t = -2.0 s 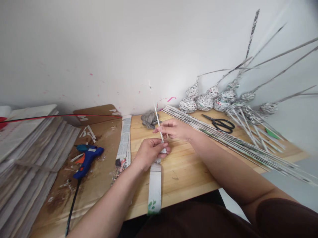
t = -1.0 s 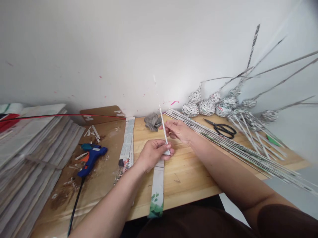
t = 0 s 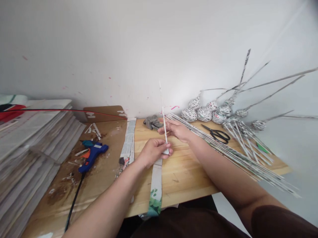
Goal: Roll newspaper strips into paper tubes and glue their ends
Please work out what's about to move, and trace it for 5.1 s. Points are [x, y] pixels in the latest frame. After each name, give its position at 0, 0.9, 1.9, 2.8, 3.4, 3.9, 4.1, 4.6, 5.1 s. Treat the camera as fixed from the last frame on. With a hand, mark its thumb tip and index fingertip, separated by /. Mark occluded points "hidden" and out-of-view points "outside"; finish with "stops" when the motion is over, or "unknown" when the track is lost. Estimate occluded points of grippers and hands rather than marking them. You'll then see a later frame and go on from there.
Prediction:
rolled newspaper tube: [165, 132] [170, 135] [170, 135] [172, 134] [173, 132] [172, 130] [172, 130] [173, 129] [170, 127]
left hand: [173, 145]/[172, 149] [177, 149]/[177, 152] [177, 150]/[177, 153] stops
right hand: [165, 122]/[159, 122] [168, 133]/[167, 137] [168, 134]/[166, 137] [170, 132]/[168, 135] [171, 130]/[171, 134] [170, 132]/[171, 135] [170, 130]/[169, 134] [170, 130]/[171, 134] [169, 134]/[167, 137]

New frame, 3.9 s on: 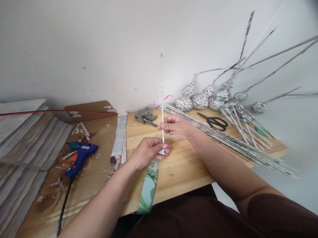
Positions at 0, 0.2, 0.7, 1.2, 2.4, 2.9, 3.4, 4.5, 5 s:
rolled newspaper tube: [163, 123] [163, 123] [164, 121] [161, 120] [160, 119] [158, 119] [111, 106] [135, 109] [152, 108]
left hand: [171, 144]/[170, 149] [171, 144]/[170, 150] [170, 144]/[170, 150] [170, 143]/[169, 148] [170, 144]/[171, 149] [170, 145]/[171, 149] [152, 126]/[155, 127] [158, 132]/[160, 134] [168, 143]/[168, 147]
right hand: [160, 125]/[162, 128] [160, 124]/[160, 127] [160, 124]/[162, 127] [159, 128]/[158, 131] [159, 126]/[157, 132] [158, 124]/[159, 129] [151, 135]/[154, 135] [161, 127]/[158, 129] [155, 130]/[155, 133]

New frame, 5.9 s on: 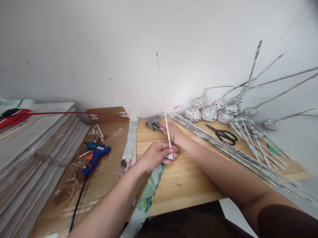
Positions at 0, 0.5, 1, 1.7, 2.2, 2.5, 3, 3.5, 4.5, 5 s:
rolled newspaper tube: [164, 112] [161, 113] [165, 115] [166, 112] [173, 108] [173, 108] [172, 107] [171, 101] [170, 101] [174, 94]
left hand: [177, 149]/[179, 151] [173, 146]/[175, 148] [177, 151]/[178, 153] [179, 153]/[179, 154] stops
right hand: [159, 128]/[157, 123] [148, 118]/[153, 122] [170, 136]/[163, 138] [169, 139]/[167, 141] [170, 140]/[172, 140] [170, 141]/[171, 141] [170, 141]/[169, 142] [171, 141]/[172, 141] [172, 142]/[169, 142] [171, 144]/[173, 143]

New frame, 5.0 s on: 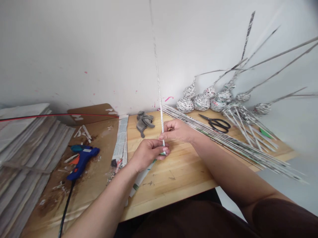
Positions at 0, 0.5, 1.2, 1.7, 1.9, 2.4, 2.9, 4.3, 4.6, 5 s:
rolled newspaper tube: [159, 83] [161, 80] [164, 80] [167, 80] [167, 80] [168, 80] [166, 80] [208, 114] [190, 127] [177, 132]
left hand: [170, 148]/[170, 147] [170, 149]/[171, 147] [169, 149]/[169, 149] [170, 149]/[170, 147] [169, 149]/[169, 146] [169, 149]/[169, 148] [169, 148]/[169, 146] [148, 127]/[147, 127] [140, 124]/[140, 124] [131, 121]/[131, 123]
right hand: [160, 138]/[163, 137] [161, 139]/[161, 138] [161, 137]/[160, 137] [161, 136]/[162, 135] [161, 138]/[161, 137] [162, 138]/[161, 136] [162, 139]/[162, 138] [157, 124]/[162, 129] [152, 128]/[152, 135] [157, 133]/[154, 125]

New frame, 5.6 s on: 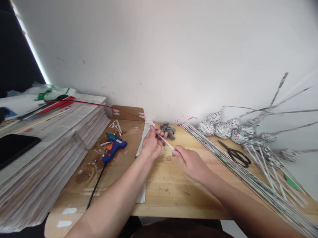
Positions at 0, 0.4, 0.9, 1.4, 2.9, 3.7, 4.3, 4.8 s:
rolled newspaper tube: [191, 169] [190, 180] [187, 180] [186, 179] [193, 175] [195, 184] stops
left hand: [153, 125]/[157, 128] [151, 125]/[156, 128] [153, 126]/[158, 129] [155, 127]/[159, 130] [165, 130]/[168, 131] [160, 127]/[163, 129] stops
right hand: [174, 151]/[175, 157] [168, 155]/[168, 156] [169, 152]/[167, 159] [168, 148]/[166, 155] [168, 146]/[167, 146] [182, 159]/[179, 171] [184, 163]/[185, 175] [177, 155]/[175, 164]

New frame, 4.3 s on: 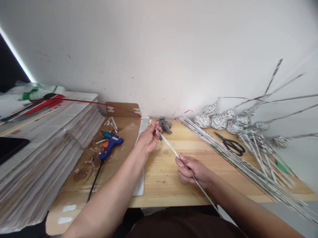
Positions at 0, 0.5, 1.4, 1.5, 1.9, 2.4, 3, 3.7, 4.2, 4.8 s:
left hand: [154, 122]/[157, 123] [155, 122]/[157, 123] [157, 124]/[160, 125] [157, 124]/[160, 125] [159, 125]/[162, 125] [160, 124]/[163, 125] [159, 124]/[162, 125] stops
right hand: [180, 155]/[182, 167] [173, 148]/[171, 157] [163, 138]/[162, 144] [163, 137]/[163, 143] [167, 136]/[165, 144] [166, 138]/[166, 145] [169, 142]/[169, 152] [176, 147]/[174, 157] [175, 147]/[173, 155] [180, 151]/[181, 163]

